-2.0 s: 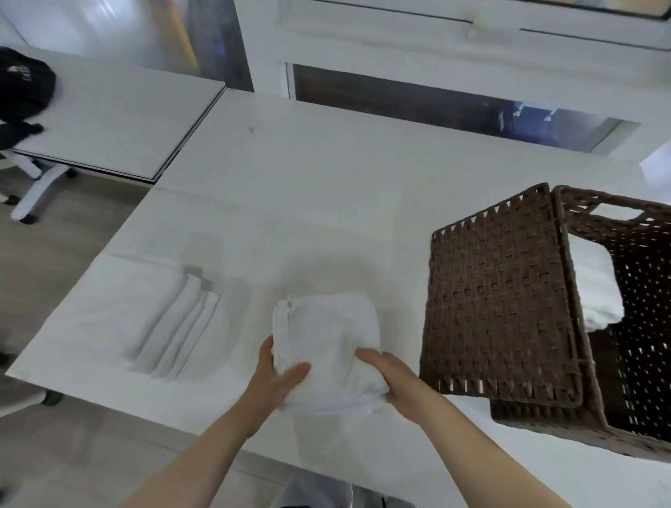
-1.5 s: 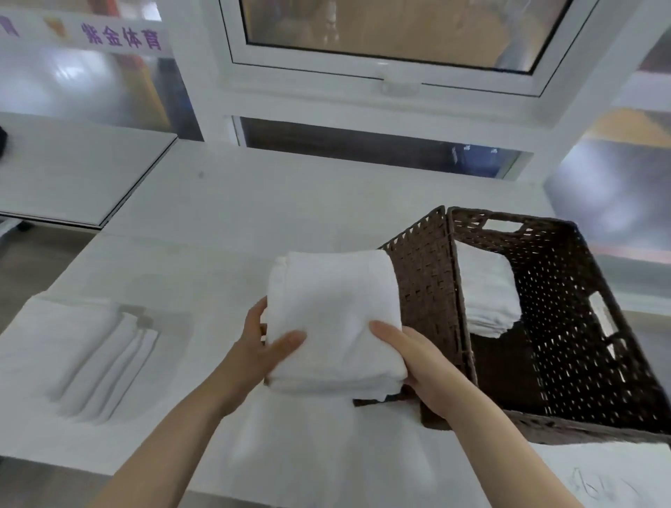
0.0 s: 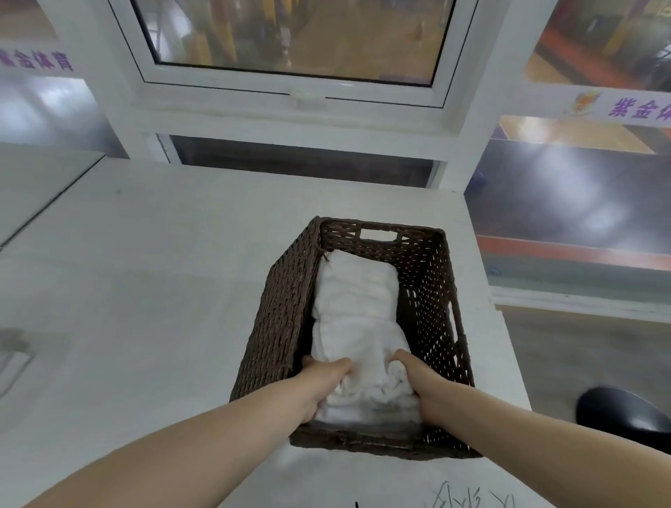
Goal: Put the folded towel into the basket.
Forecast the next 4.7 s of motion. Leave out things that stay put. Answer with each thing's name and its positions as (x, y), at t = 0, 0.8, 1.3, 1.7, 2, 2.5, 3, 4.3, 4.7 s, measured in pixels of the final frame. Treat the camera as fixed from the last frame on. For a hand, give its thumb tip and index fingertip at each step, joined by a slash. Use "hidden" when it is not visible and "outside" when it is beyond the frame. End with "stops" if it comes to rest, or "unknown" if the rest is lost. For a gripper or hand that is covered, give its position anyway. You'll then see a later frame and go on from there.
stack of folded white towels: (363, 372) (353, 370) (350, 370) (346, 366) (350, 367) (349, 373) (347, 373) hidden hidden
bundle of folded white towels: (4, 377) (4, 377) (4, 377) (4, 377) (4, 377) (4, 377) (4, 377) outside outside
left hand: (351, 361)/(323, 363) (327, 323)/(324, 279) (305, 340)/(290, 299) (304, 334)/(289, 298) (306, 334)/(289, 300) (307, 331)/(290, 302) (307, 331)/(290, 302) outside outside
right hand: (391, 362)/(387, 381) (355, 378)/(368, 391) (356, 388)/(363, 391) (373, 341)/(379, 328) (323, 406)/(315, 371) (372, 331)/(392, 318) (358, 343)/(377, 359) (9, 424)/(34, 408) outside

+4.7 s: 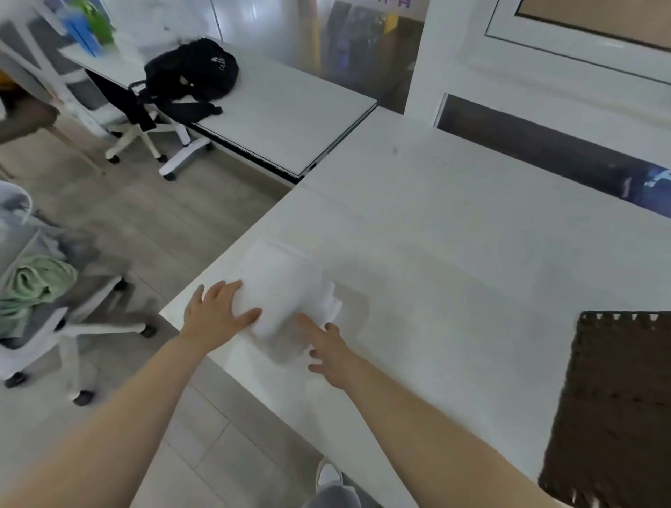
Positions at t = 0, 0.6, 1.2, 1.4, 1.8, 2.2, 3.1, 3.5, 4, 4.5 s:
bundle of folded white towels: (281, 287) (312, 307) (488, 400) (503, 410) (497, 405) (554, 424) outside outside outside outside
bundle of folded white towels: (320, 309) (352, 315) (489, 473) (514, 479) (551, 437) stops
left hand: (261, 309)/(237, 282) (293, 341)/(280, 306) (449, 450)/(450, 397) (461, 444)/(465, 402) (470, 439)/(465, 406) (533, 421)/(498, 376) outside outside outside outside
right hand: (296, 311)/(323, 322) (345, 313)/(350, 327) (552, 441)/(540, 435) (570, 433)/(551, 445) (527, 426)/(539, 423) (624, 444)/(613, 415) outside outside outside outside

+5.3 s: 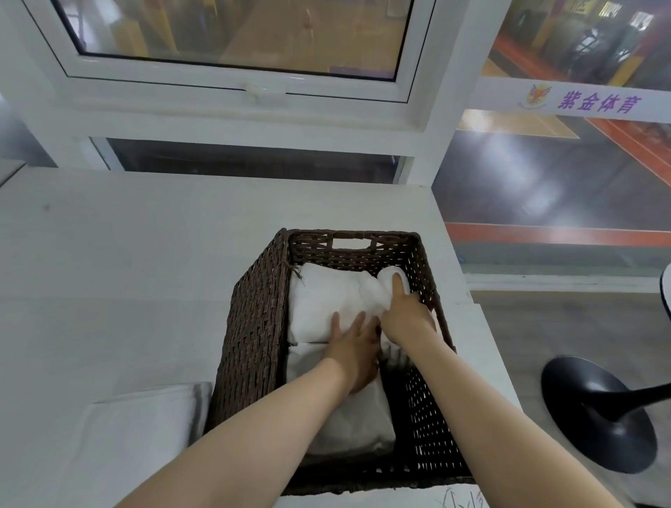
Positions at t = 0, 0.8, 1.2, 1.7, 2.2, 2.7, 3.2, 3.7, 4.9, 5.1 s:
bundle of folded white towels: (390, 309) (382, 301) stops
bundle of folded white towels: (136, 435) (136, 435) (136, 435) (136, 435) (136, 435) (125, 463) (117, 455) (85, 465) (395, 381) (442, 405)
left hand: (374, 361)/(380, 330) (377, 363)/(392, 337) (374, 362)/(393, 336) (372, 362)/(383, 338) (284, 328)/(295, 298) (105, 456)/(110, 414) outside/(72, 457) outside/(63, 467) (389, 347)/(374, 295) (418, 372)/(411, 326)
right hand: (389, 314)/(400, 272) (359, 291)/(388, 256) (380, 268)/(393, 259) (374, 291)/(393, 257) (321, 332)/(342, 295) (145, 459)/(166, 405) (145, 459)/(194, 434) (90, 464)/(145, 442) (398, 327)/(420, 304) (422, 351)/(444, 334)

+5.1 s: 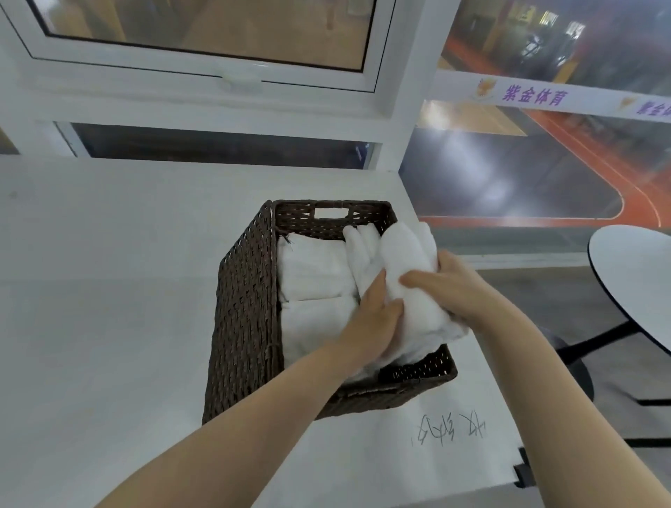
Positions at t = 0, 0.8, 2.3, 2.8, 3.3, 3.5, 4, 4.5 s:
bundle of folded white towels: (417, 293) (395, 296) (389, 322) (376, 347) stops
brown wicker basket lid: (243, 309) (243, 309) (243, 309) (249, 308) (247, 313) (239, 311) (167, 276) (279, 188)
left hand: (397, 297)/(390, 266) (378, 303)/(393, 307) (335, 316)/(342, 289) (246, 349)/(239, 340) (250, 414)/(230, 379) (229, 406)/(206, 376) (122, 354)/(61, 319) (298, 302)/(311, 260)
right hand: (400, 276)/(416, 267) (384, 306)/(404, 301) (380, 331)/(401, 311) (398, 305)/(396, 284) (408, 308)/(387, 298) (416, 315)/(379, 305) (389, 312)/(382, 274) (408, 293)/(398, 282)

